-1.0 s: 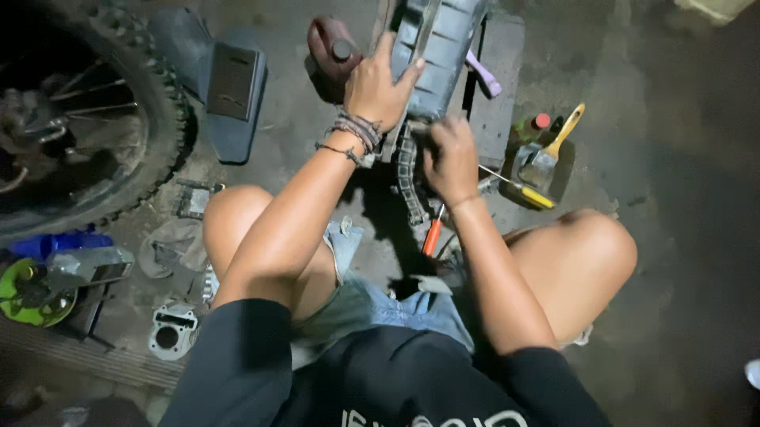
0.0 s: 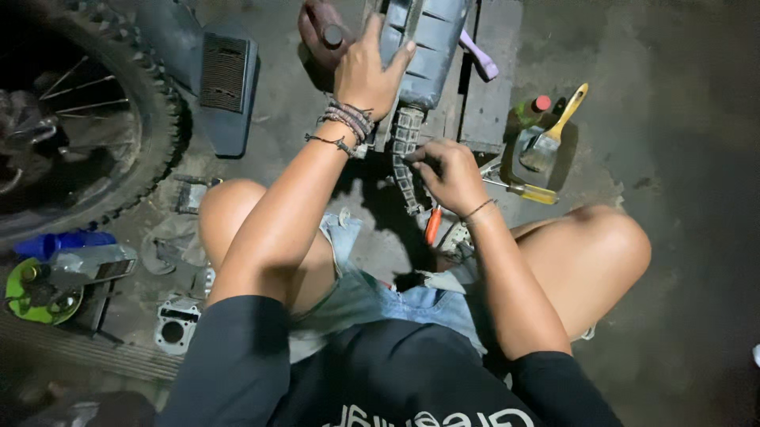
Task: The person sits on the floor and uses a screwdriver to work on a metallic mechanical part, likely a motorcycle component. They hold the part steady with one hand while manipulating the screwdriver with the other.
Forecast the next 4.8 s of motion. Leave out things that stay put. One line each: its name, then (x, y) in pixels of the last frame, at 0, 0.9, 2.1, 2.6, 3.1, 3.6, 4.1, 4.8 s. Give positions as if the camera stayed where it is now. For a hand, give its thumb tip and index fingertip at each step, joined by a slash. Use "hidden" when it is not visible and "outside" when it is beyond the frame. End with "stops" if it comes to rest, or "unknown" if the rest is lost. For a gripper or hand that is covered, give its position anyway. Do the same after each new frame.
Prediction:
grey air filter box with ribbed hose: (423, 62) (421, 70) (423, 71) (423, 71) (425, 70) (423, 70) (422, 75) (425, 77)
yellow-handled screwdriver: (496, 183) (506, 181) (516, 173) (515, 162) (510, 157) (523, 176) (517, 173) (530, 189)
left hand: (410, 47)/(386, 33) (409, 48)/(388, 15) (409, 49)/(386, 15) (411, 50)/(387, 22) (412, 49)/(389, 16) (409, 52)/(388, 20) (410, 52)/(391, 42) (410, 50)/(392, 46)
right hand: (417, 165)/(411, 161) (421, 180)/(412, 180) (428, 186)/(427, 187) (431, 191)/(431, 188) (427, 186)/(427, 185) (428, 196)/(433, 197) (424, 193)/(435, 195) (447, 195)/(439, 197)

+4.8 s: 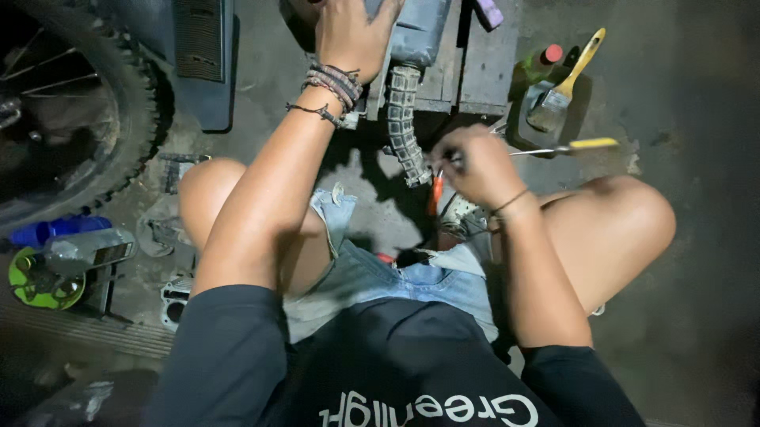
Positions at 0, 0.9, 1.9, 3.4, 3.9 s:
grey air filter box with ribbed hose: (414, 26) (402, 9) (390, 9) (399, 20) (396, 19)
yellow-handled screwdriver: (537, 152) (544, 149) hidden (536, 134) (525, 103)
right hand: (445, 162)/(436, 165) (467, 112)/(465, 107) (463, 88)/(457, 82) (435, 109)/(426, 101) (445, 103)/(438, 99)

